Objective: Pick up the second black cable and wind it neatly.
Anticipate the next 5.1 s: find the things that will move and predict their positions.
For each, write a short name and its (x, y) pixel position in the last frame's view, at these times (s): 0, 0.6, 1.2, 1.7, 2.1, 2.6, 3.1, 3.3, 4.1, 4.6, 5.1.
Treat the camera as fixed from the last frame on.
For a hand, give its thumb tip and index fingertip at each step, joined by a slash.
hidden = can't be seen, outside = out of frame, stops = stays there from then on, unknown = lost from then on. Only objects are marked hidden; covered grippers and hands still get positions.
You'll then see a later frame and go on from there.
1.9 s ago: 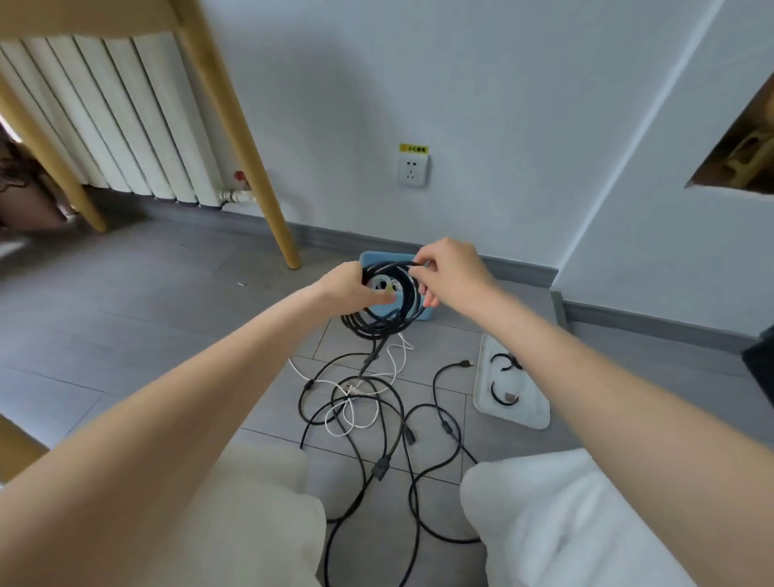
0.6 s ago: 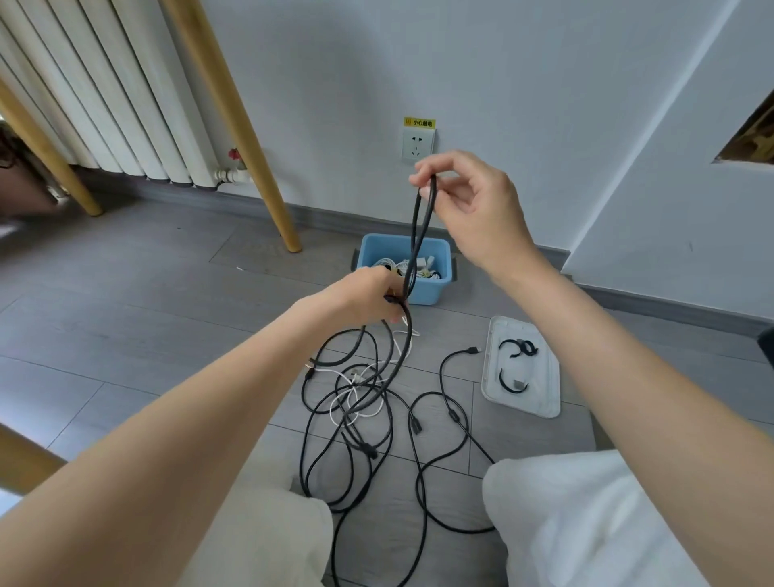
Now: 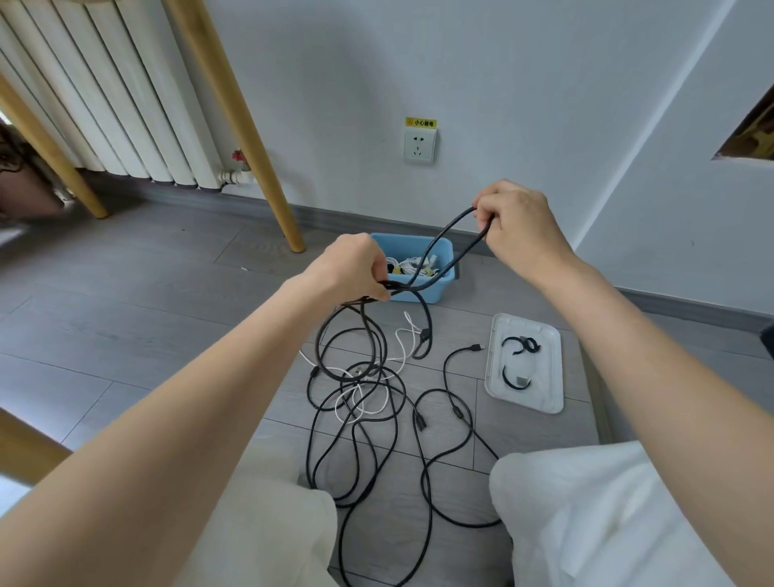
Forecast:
long black USB extension cable: (399, 290) (382, 280) (387, 272) (381, 284) (397, 320) (397, 320) (427, 329) (444, 318) (425, 305) (437, 319) (409, 317)
left hand: (385, 293)/(382, 285) (362, 133)/(376, 130) (372, 160)/(390, 172) (383, 203)/(396, 222) (443, 203)/(446, 236) (404, 170)/(432, 190) (446, 178)/(417, 161) (436, 175)/(413, 179) (377, 186)/(388, 211) (358, 169)/(367, 195) (428, 310)/(403, 332)
right hand: (507, 219)/(482, 231) (464, 305)/(432, 295) (422, 222)/(416, 255) (468, 175)/(436, 210) (442, 215)/(434, 224) (390, 255)/(393, 284) (404, 253)/(400, 278) (420, 236)/(421, 260) (397, 236)/(391, 245) (365, 256)/(374, 292) (426, 260)/(480, 265)

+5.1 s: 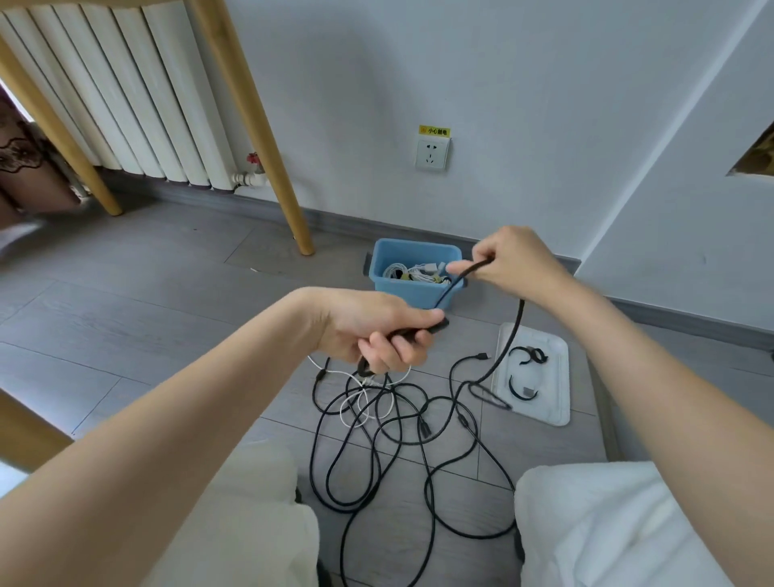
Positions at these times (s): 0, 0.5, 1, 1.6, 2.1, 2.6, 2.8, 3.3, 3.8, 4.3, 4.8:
long black USB extension cable: (423, 324) (332, 244) (417, 322) (373, 266) (416, 236) (419, 263) (414, 258) (406, 248) (380, 244) (384, 318) (401, 300)
left hand: (443, 318)/(418, 339) (314, 206)/(340, 197) (456, 301)/(443, 321) (377, 234)/(383, 239) (422, 269)/(423, 261) (447, 288)/(443, 263) (405, 237)/(406, 279) (404, 202)/(431, 207) (359, 174)/(398, 174) (431, 285)/(458, 336) (444, 244)/(479, 301)
right hand: (441, 268)/(495, 275) (418, 239)/(396, 252) (405, 291)/(460, 301) (389, 263)/(386, 274) (437, 267)/(432, 270) (432, 263)/(437, 275) (434, 253)/(416, 269) (406, 293)/(389, 221) (393, 309)/(396, 339) (496, 215)/(471, 222) (395, 350)/(385, 344)

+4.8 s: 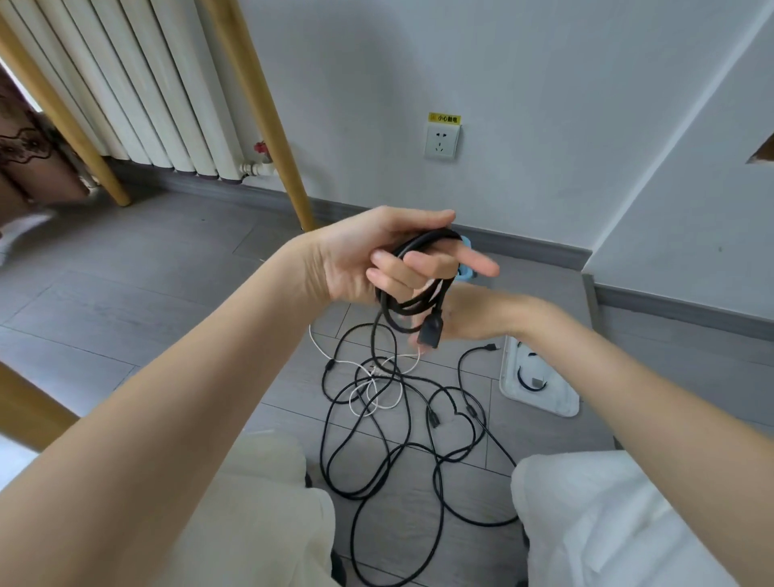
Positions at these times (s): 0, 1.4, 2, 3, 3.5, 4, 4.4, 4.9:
long black USB extension cable: (417, 290) (398, 341) (372, 270) (419, 361) (381, 264) (455, 260) (430, 285) (389, 231)
left hand: (462, 233)/(497, 292) (443, 312)/(435, 349) (376, 243)/(402, 256) (467, 336)/(502, 390) (371, 225)/(399, 242) (492, 213)/(546, 257) (487, 249)/(510, 316) (369, 191)/(420, 207)
right hand: (409, 340)/(398, 334) (460, 262)/(490, 285) (524, 213)/(529, 216) (454, 294)/(498, 288) (432, 250)/(419, 267) (426, 333)/(466, 335) (480, 268)/(525, 267) (427, 216)/(395, 220)

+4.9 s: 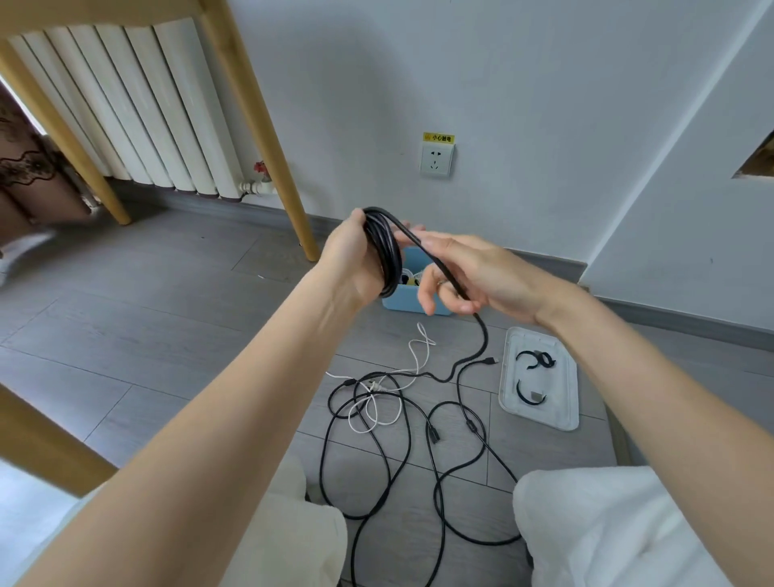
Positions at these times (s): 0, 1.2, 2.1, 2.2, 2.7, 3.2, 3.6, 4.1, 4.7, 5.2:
long black USB extension cable: (385, 251) (386, 293) (356, 260) (365, 254) (396, 320) (363, 258) (432, 293) (387, 320) (393, 281) (424, 297)
left hand: (365, 212)/(415, 227) (413, 245)/(450, 295) (341, 226)/(376, 227) (354, 219)/(378, 219) (438, 268)/(463, 328) (344, 212)/(394, 225) (468, 245)/(477, 269) (432, 259)/(440, 325) (398, 221)/(413, 240) (448, 245)/(456, 276)
right hand: (421, 237)/(390, 240) (452, 283)/(493, 287) (422, 286)/(388, 289) (413, 312)/(385, 325) (451, 311)/(498, 306) (414, 286)/(379, 285) (429, 344)/(476, 335) (449, 295)/(460, 288) (418, 291)/(412, 301) (452, 352)/(468, 354)

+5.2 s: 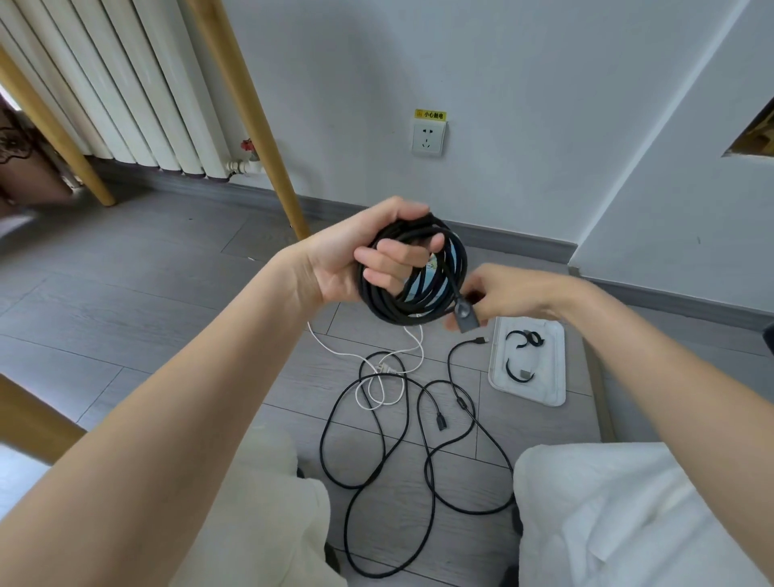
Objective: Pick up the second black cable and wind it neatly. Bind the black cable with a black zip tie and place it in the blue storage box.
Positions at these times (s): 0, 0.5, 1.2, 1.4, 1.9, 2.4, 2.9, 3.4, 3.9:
long black USB extension cable: (412, 271) (417, 243) (442, 295) (445, 293) (481, 310) (468, 350) (470, 368) (458, 363) (450, 302)
black cable tie strap: (513, 376) (513, 376) (513, 376) (513, 376) (513, 376) (510, 369) (508, 363) (496, 319) (462, 299)
left hand: (436, 216)/(443, 248) (426, 194)/(441, 220) (463, 231)/(449, 265) (455, 227)/(439, 259) (506, 277)/(495, 283) (479, 324)/(474, 327) (481, 350)/(476, 349) (469, 342)/(467, 343) (461, 258)/(458, 265)
right hand: (441, 327)/(457, 328) (446, 203)/(411, 224) (443, 272)/(435, 248) (446, 275)/(426, 247) (482, 294)/(483, 299) (473, 333)/(469, 336) (508, 380)/(511, 378) (499, 323)/(497, 316) (463, 293)/(457, 297)

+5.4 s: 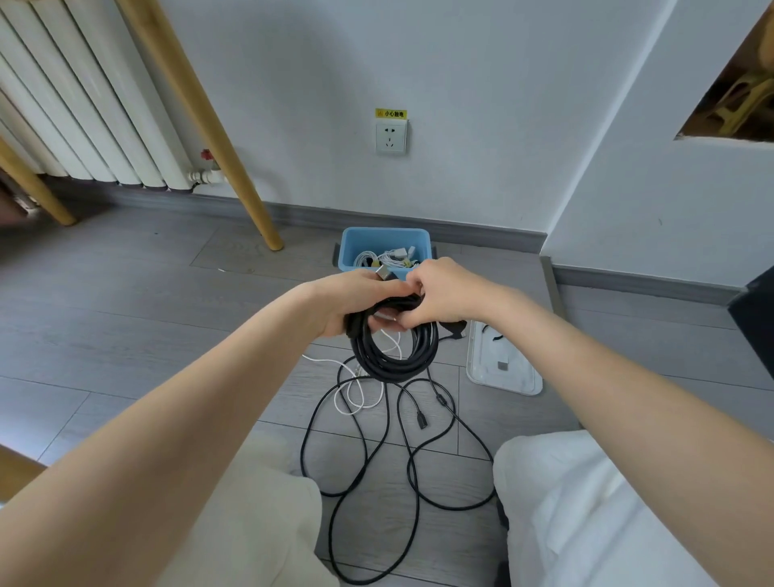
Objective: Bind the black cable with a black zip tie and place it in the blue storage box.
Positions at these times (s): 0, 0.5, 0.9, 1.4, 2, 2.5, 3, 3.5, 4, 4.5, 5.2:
long black USB extension cable: (392, 339) (377, 317) (387, 318) (393, 296) (406, 279) (396, 273) (396, 275) (375, 265) (386, 266) (383, 294) (387, 272)
black cable tie strap: (411, 300) (417, 268) (423, 260) (419, 245) (423, 239) (409, 229) (402, 235) (403, 240) (406, 233) (403, 243) (396, 216)
left hand: (416, 289)/(411, 302) (391, 266)/(384, 277) (402, 268)/(403, 275) (401, 245)/(402, 256) (416, 225)/(418, 228) (405, 216)/(406, 218) (398, 220)/(403, 224) (376, 239)/(371, 247) (389, 229)/(395, 244) (405, 250)/(398, 266) (399, 229)/(397, 237)
right hand: (396, 323)/(424, 306) (396, 291)/(409, 274) (410, 273)/(422, 262) (408, 249)/(419, 243) (416, 250)/(411, 240) (412, 218)/(393, 233) (393, 213)/(386, 229) (379, 248)/(380, 254) (395, 244)/(392, 251) (383, 270)/(388, 256) (389, 246)/(383, 223)

